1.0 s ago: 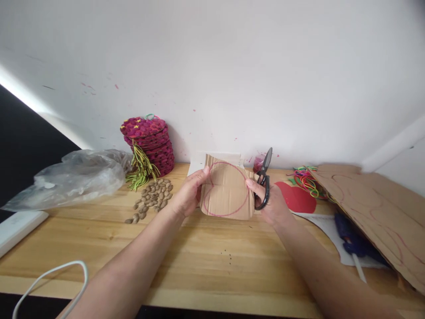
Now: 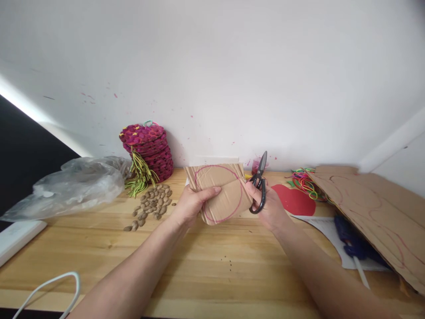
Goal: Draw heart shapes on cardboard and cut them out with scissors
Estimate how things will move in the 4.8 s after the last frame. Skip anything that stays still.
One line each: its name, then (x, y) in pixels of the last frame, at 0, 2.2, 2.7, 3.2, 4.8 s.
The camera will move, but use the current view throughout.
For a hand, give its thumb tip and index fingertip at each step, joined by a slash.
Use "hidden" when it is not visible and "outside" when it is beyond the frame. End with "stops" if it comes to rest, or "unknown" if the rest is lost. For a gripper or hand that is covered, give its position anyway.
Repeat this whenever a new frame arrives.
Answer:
small cardboard piece with red heart outline: (218, 192) (204, 178) stops
black-handled scissors: (258, 183) (235, 216) stops
left hand: (222, 187)/(217, 177) (206, 180)/(201, 173) (209, 182)/(201, 171) (209, 184)/(200, 172) (206, 180)/(193, 169)
right hand: (246, 181)/(248, 191) (227, 208)/(224, 222) (230, 206)/(225, 223) (231, 207)/(228, 224) (228, 205)/(229, 223)

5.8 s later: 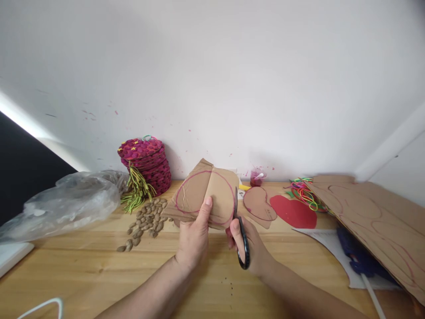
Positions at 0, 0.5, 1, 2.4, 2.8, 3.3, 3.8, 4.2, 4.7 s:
black-handled scissors: (239, 228) (238, 227) (237, 225) (235, 224) (239, 219) stops
left hand: (208, 197)/(197, 184) (208, 196)/(198, 183) (206, 196)/(196, 183) (204, 191)/(198, 183) (211, 193)/(206, 183) (210, 195)/(204, 184) (210, 193)/(205, 184) (210, 192)/(203, 183) (215, 194)/(212, 189)
right hand: (230, 219)/(230, 236) (230, 219)/(232, 237) (230, 219)/(235, 237) (223, 218)/(235, 235) (230, 212)/(235, 230) (233, 213)/(236, 233) (231, 213)/(238, 235) (229, 214)/(238, 236) (233, 212)/(234, 231)

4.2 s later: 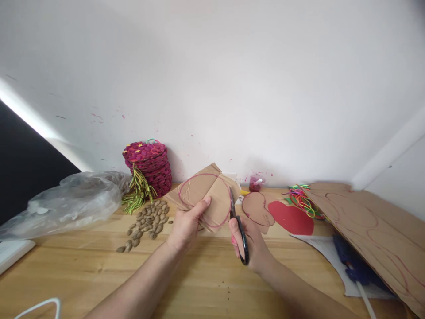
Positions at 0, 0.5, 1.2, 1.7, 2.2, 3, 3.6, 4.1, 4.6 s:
left hand: (210, 196)/(204, 187) (215, 198)/(212, 193) (212, 198)/(209, 193) (213, 197)/(207, 188) (211, 196)/(207, 190) (210, 198)/(209, 200) (208, 197)/(205, 196) (207, 197)/(203, 194) (207, 195)/(202, 192)
right hand: (228, 218)/(237, 240) (232, 216)/(232, 235) (234, 215)/(236, 234) (232, 216)/(235, 239) (226, 217)/(235, 235) (228, 217)/(226, 237) (229, 219)/(230, 241) (227, 221)/(232, 243) (224, 222)/(231, 238)

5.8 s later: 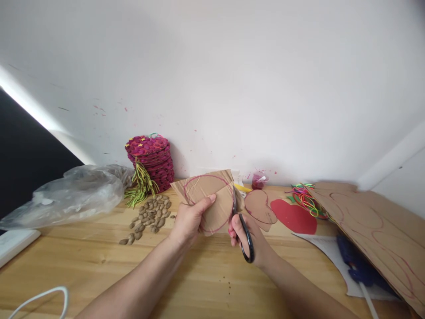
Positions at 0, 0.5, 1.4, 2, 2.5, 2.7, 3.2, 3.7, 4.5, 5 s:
small cardboard piece with red heart outline: (210, 200) (210, 201) (209, 200) (208, 199) (209, 201) (208, 200) (206, 200) (206, 199) (199, 196) (209, 204)
left hand: (215, 194)/(209, 188) (215, 194)/(206, 187) (214, 193)/(207, 187) (212, 190)/(208, 188) (213, 191)/(209, 191) (213, 191)/(209, 191) (211, 191)/(208, 190) (210, 191)/(207, 191) (207, 188)/(200, 184) (214, 198)/(212, 195)

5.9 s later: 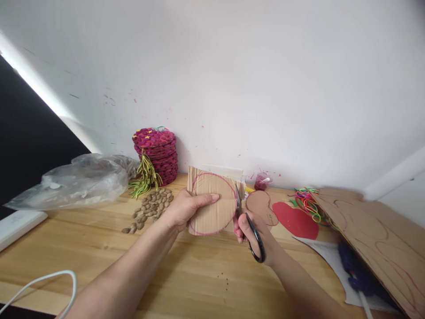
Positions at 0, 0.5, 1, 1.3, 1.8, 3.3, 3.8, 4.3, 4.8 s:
small cardboard piece with red heart outline: (213, 202) (213, 202) (210, 201) (209, 201) (208, 201) (206, 202) (206, 200) (208, 204) (205, 204)
left hand: (220, 197)/(218, 195) (221, 197)/(218, 195) (219, 197)/(215, 194) (217, 197)/(215, 191) (216, 197)/(213, 191) (214, 199)/(212, 193) (212, 191)/(210, 189) (215, 197)/(214, 195) (213, 196)/(213, 191)
right hand: (240, 212)/(242, 232) (240, 214)/(246, 233) (235, 215)/(246, 232) (234, 216)/(246, 237) (234, 218)/(245, 236) (231, 218)/(245, 236) (228, 220)/(240, 234) (232, 215)/(242, 235) (229, 220)/(242, 239)

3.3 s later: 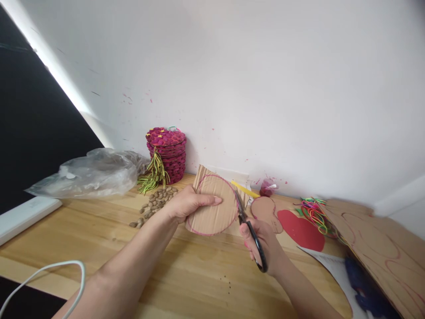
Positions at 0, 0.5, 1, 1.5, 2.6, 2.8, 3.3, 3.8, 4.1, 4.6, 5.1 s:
left hand: (223, 201)/(220, 195) (221, 193)/(218, 191) (223, 199)/(221, 197) (222, 198)/(220, 193) (222, 192)/(218, 191) (223, 193)/(219, 190) (223, 193)/(219, 190) (223, 193)/(219, 190) (223, 193)/(219, 190) (224, 199)/(221, 195) (223, 199)/(220, 195)
right hand: (238, 221)/(251, 241) (234, 224)/(245, 238) (240, 218)/(247, 240) (236, 223)/(246, 244) (242, 220)/(242, 238) (240, 220)/(243, 238) (242, 219)/(243, 239) (242, 219)/(243, 242) (240, 221)/(242, 243) (242, 219)/(240, 242) (245, 218)/(239, 240)

